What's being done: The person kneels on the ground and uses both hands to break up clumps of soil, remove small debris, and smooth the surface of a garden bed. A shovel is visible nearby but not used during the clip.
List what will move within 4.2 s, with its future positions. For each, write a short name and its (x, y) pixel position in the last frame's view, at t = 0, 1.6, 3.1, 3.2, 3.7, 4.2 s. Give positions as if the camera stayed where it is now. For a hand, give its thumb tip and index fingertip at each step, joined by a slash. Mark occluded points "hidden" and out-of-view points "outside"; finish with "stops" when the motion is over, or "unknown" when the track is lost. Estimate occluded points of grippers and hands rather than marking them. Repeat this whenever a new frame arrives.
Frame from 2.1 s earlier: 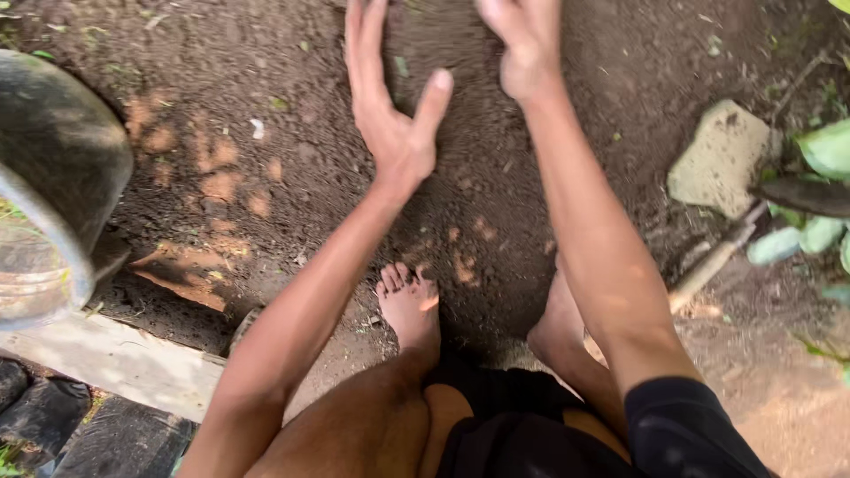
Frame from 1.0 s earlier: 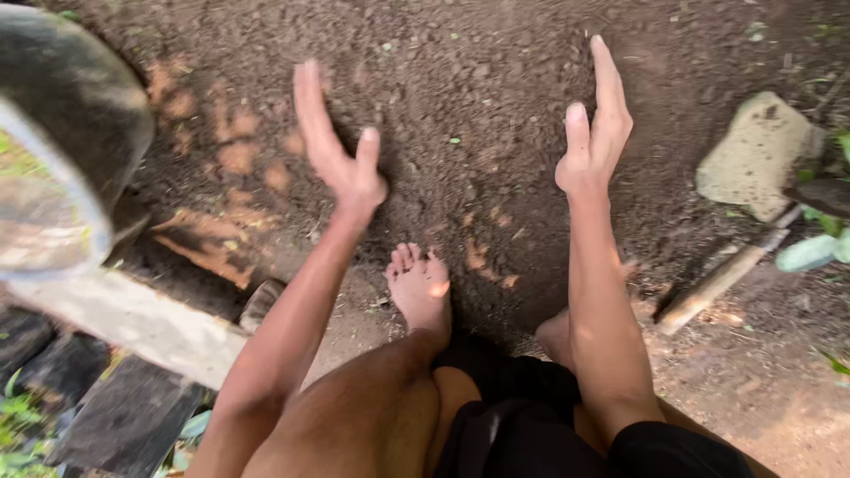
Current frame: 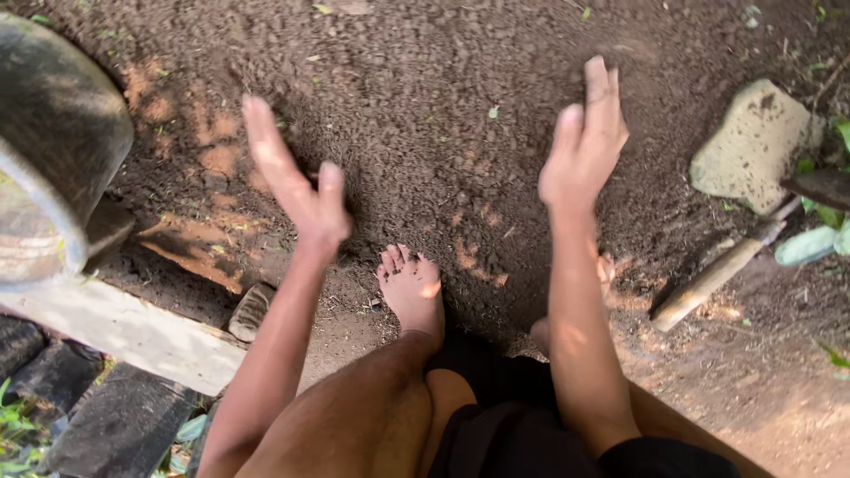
loose brown soil: (432, 119) (352, 47) (416, 121) stops
left hand: (335, 163)/(264, 114) (416, 202)/(358, 145) stops
right hand: (553, 101)/(579, 50) (309, 55)/outside (533, 31)/(534, 27) (588, 2)/outside (570, 36)/(567, 22) (603, 29)/(607, 16)

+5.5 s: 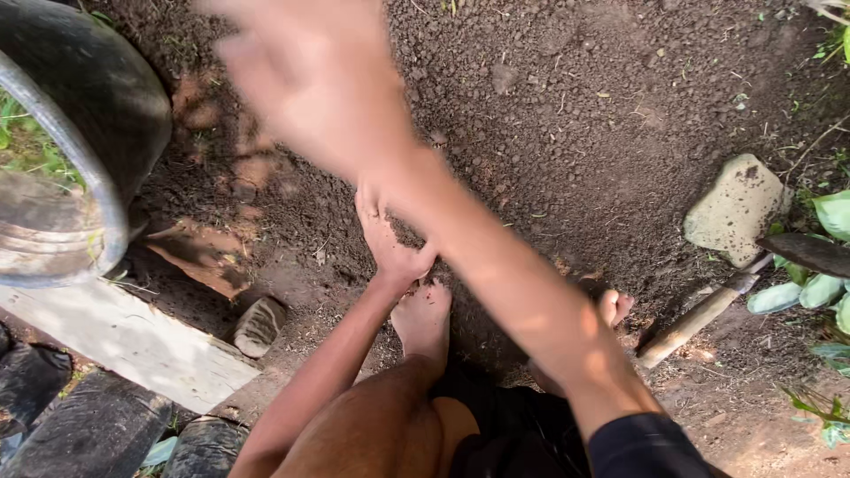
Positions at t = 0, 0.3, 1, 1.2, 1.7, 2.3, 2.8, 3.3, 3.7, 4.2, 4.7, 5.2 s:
loose brown soil: (465, 133) (465, 133) (465, 133) (465, 133) (465, 133) (423, 6) outside outside outside outside outside (413, 57)
small dry twig: hidden hidden (381, 122) (174, 128) hidden hidden hidden hidden hidden hidden hidden hidden
left hand: (441, 229)/(384, 173) (442, 228)/(394, 173) (444, 225)/(396, 171) (448, 227)/(388, 170) (386, 61)/(284, 1) outside outside outside (385, 0)/outside outside (360, 29)/outside (351, 27)/(366, 45)
right hand: (191, 69)/(148, 38) (488, 36)/(489, 16) (389, 126)/(381, 115) (215, 153)/(192, 136) outside (413, 8)/outside outside outside outside outside (394, 11)/outside (491, 35)/(482, 29)

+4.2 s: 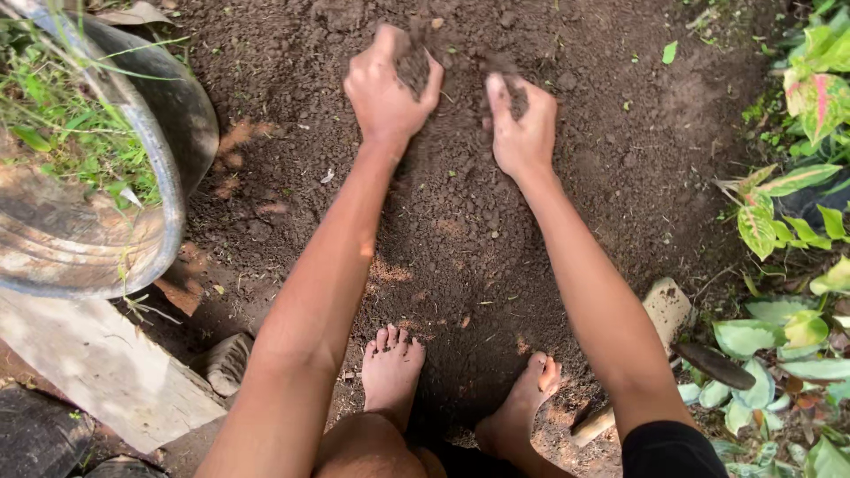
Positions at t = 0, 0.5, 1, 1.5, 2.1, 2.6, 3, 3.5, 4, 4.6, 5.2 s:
loose brown soil: (458, 86) (446, 100) (483, 148) (525, 201) (462, 193) (497, 198) (492, 200) (537, 234) (475, 197) (477, 212) (489, 215)
left hand: (430, 60)/(407, 50) (432, 117)/(408, 72) (417, 114)/(420, 128) (473, 194)/(468, 168) (429, 139)/(416, 154) (490, 195)/(485, 197) (473, 167)/(482, 189) (491, 213)/(488, 202) (477, 205)/(471, 171) (441, 184)/(445, 164) (455, 202)/(451, 188)
right hand: (491, 86)/(492, 105) (457, 112)/(478, 64) (528, 144)/(522, 139) (520, 208)/(524, 201) (620, 225)/(593, 223) (565, 237)/(576, 228) (537, 236)/(529, 230) (525, 230)/(515, 225) (482, 232)/(501, 207) (496, 208)/(484, 216) (522, 211)/(523, 199)

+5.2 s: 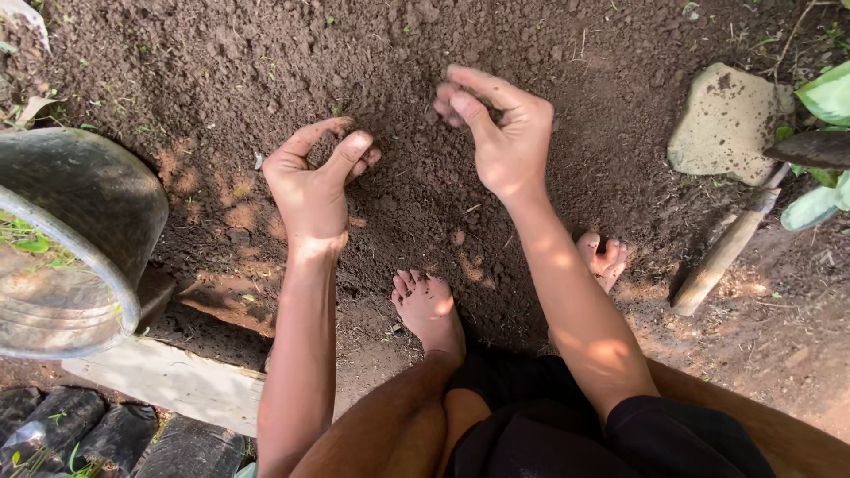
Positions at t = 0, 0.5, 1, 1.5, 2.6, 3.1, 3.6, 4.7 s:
loose brown soil: (405, 126) (414, 126) (454, 78) (473, 118) (444, 130) (444, 130) (444, 130) (589, 44)
small gray-brown stone: hidden hidden hidden hidden (540, 73) (518, 70) hidden hidden
left hand: (361, 131)/(354, 115) (370, 131)/(331, 78) (369, 135)/(317, 88) (364, 133)/(318, 90) (364, 133)/(322, 92) (366, 137)/(322, 93) (383, 175)/(336, 117) (456, 237)/(395, 249)
right hand: (454, 96)/(450, 79) (479, 90)/(490, 55) (464, 31)/(460, 10) (495, 59)/(482, 83) (553, 55)/(534, 46) (491, 65)/(480, 57) unknown

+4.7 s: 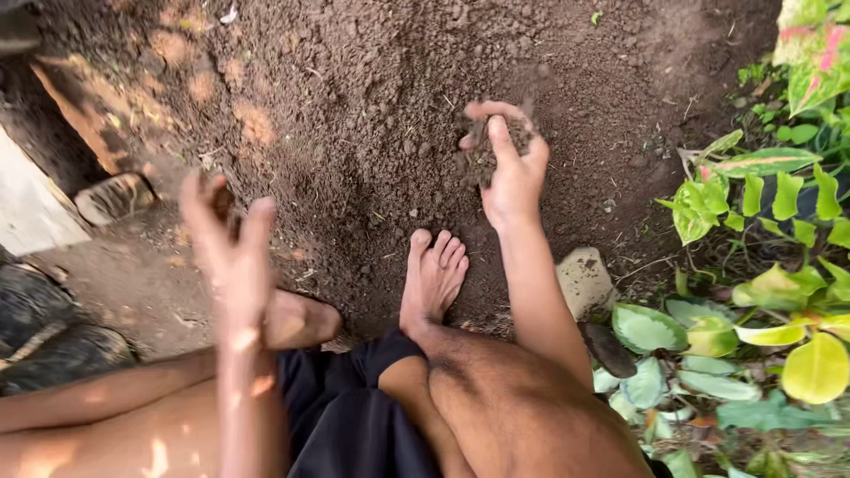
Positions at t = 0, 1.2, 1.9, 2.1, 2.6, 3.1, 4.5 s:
loose brown soil: (494, 143) (416, 90) (376, 153) (377, 164) (401, 185) (416, 180) (423, 148)
left hand: (299, 194)/(238, 159) (311, 53)/(333, 72) (386, 213)/(345, 172) (384, 178)/(374, 170) (334, 151)/(347, 148) (314, 142)/(352, 181) (380, 114)/(398, 128)
right hand: (500, 121)/(487, 116) (535, 17)/outside (413, 195)/(460, 148) (392, 168)/(413, 137) (491, 155)/(490, 145) (514, 142)/(503, 142) (482, 130)/(473, 122)

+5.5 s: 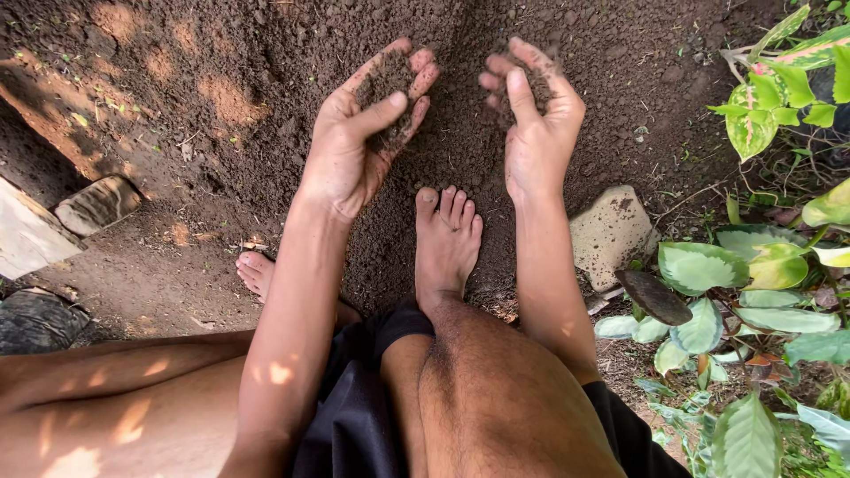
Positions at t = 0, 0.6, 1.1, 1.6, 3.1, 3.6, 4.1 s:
loose brown soil: (392, 100) (356, 89) (362, 76) (381, 90) stops
small yellow-green plant scrap: hidden (360, 103) (443, 83) (429, 108) (370, 134) (366, 148) (421, 146)
left hand: (401, 86)/(407, 43) (265, 58)/(360, 18) (257, 77)/(325, 14) (409, 135)/(389, 119) (361, 147)/(362, 133) (351, 147)/(355, 134) (399, 149)/(411, 132)
right hand: (513, 70)/(510, 52) (427, 137)/(440, 106) (460, 110)/(466, 104) (436, 112)/(442, 99) (425, 125)/(427, 85) (458, 95)/(453, 82) (438, 144)/(435, 131)

